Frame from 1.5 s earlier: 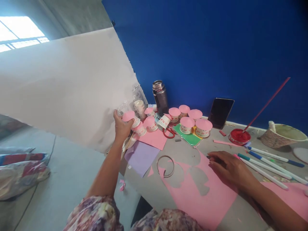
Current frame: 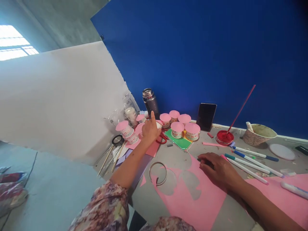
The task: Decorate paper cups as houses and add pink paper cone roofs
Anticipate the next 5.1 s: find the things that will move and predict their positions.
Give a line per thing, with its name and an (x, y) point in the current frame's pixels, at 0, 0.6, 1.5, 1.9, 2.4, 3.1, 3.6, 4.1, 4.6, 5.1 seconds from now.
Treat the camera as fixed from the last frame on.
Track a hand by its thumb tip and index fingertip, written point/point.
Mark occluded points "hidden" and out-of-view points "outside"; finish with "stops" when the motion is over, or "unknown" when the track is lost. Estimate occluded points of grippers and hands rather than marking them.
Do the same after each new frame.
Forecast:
paper cup house with pink roof: (158, 125) (157, 126) (179, 124) (180, 107) (182, 110) (183, 112) stops
paper cup house with pink roof: (177, 130) (177, 130) (177, 130) (177, 130) (177, 130) (177, 128) (175, 127) (166, 104) (172, 108) (172, 108)
paper cup house with pink roof: (193, 132) (193, 132) (193, 132) (193, 132) (193, 132) (191, 129) (193, 128) (185, 96) (193, 101) (182, 95)
left hand: (159, 128)/(152, 111) (159, 131)/(153, 116) (179, 130)/(166, 111) (181, 114)/(169, 98) (181, 116)/(173, 100) (178, 135)/(167, 116) (175, 131)/(164, 114) (168, 108)/(157, 94) (167, 112)/(161, 100) (162, 121)/(163, 119)
right hand: (203, 163)/(199, 162) (203, 163)/(199, 161) (181, 131)/(189, 114) (182, 110)/(187, 96) (187, 111)/(189, 99) (191, 134)/(199, 115) (190, 131)/(200, 114) (182, 100)/(193, 80) (191, 104)/(201, 86) (179, 98)/(189, 80)

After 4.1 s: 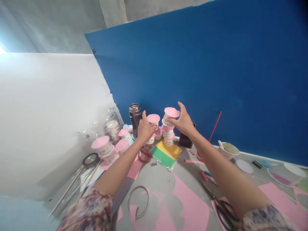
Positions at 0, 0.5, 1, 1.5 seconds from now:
paper cup house with pink roof: (171, 116) (178, 121) (168, 115) (163, 115)
left hand: (155, 126)/(144, 111) (153, 129)/(147, 116) (147, 138)/(148, 136) (149, 138)/(150, 137)
right hand: (168, 120)/(177, 103) (175, 124)/(184, 108) (165, 117)/(174, 102) (160, 116)/(170, 103)

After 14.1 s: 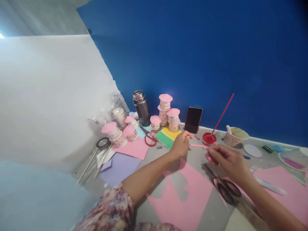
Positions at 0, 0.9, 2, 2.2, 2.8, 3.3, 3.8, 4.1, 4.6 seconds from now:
black smartphone: (193, 120) (191, 121) (191, 151) (190, 156) (190, 156) (188, 153) (189, 155) (189, 156) (186, 152)
left hand: (190, 137)/(192, 140) (186, 134)/(186, 137) (183, 145)/(204, 159) (182, 148)/(201, 162) (180, 146)/(204, 161) (178, 146)/(197, 152) (179, 146)/(201, 157) (178, 147)/(200, 160) (176, 145)/(194, 151)
right hand: (208, 149)/(206, 153) (200, 110)/(198, 115) (207, 151)/(199, 153) (203, 152)/(198, 156) (207, 153)/(198, 158) (196, 164)/(193, 154) (209, 143)/(195, 155) (209, 141)/(199, 151) (202, 164)/(196, 157)

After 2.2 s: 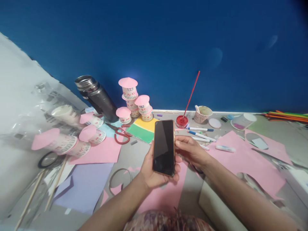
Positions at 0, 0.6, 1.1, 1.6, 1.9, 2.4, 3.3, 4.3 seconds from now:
left hand: (156, 139)/(175, 150) (153, 139)/(178, 148) (152, 138)/(171, 139) (152, 138)/(175, 143) (152, 139)/(175, 147) (150, 137)/(168, 139) (154, 139)/(171, 140) (152, 138)/(173, 144)
right hand: (174, 142)/(171, 146) (179, 141)/(172, 147) (170, 154)/(166, 143) (181, 129)/(169, 143) (181, 126)/(172, 138) (175, 153)/(169, 147) (165, 161)/(161, 147) (187, 124)/(180, 130)

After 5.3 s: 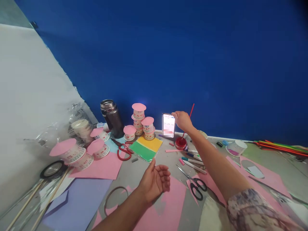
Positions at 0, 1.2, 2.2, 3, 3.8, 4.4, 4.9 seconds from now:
black-handled scissors: (193, 184) (193, 184) (191, 181) (187, 177) (190, 172) (187, 173) (184, 175)
left hand: (155, 159)/(166, 168) (170, 175)/(169, 174) (177, 199)/(178, 200) (180, 203)/(180, 200) (184, 210)/(180, 202) unknown
right hand: (172, 114)/(173, 120) (183, 161)/(185, 171) (199, 187)/(197, 186) (189, 182)/(186, 182) (188, 176)/(188, 177) (187, 177)/(186, 178) (186, 178)/(186, 180)

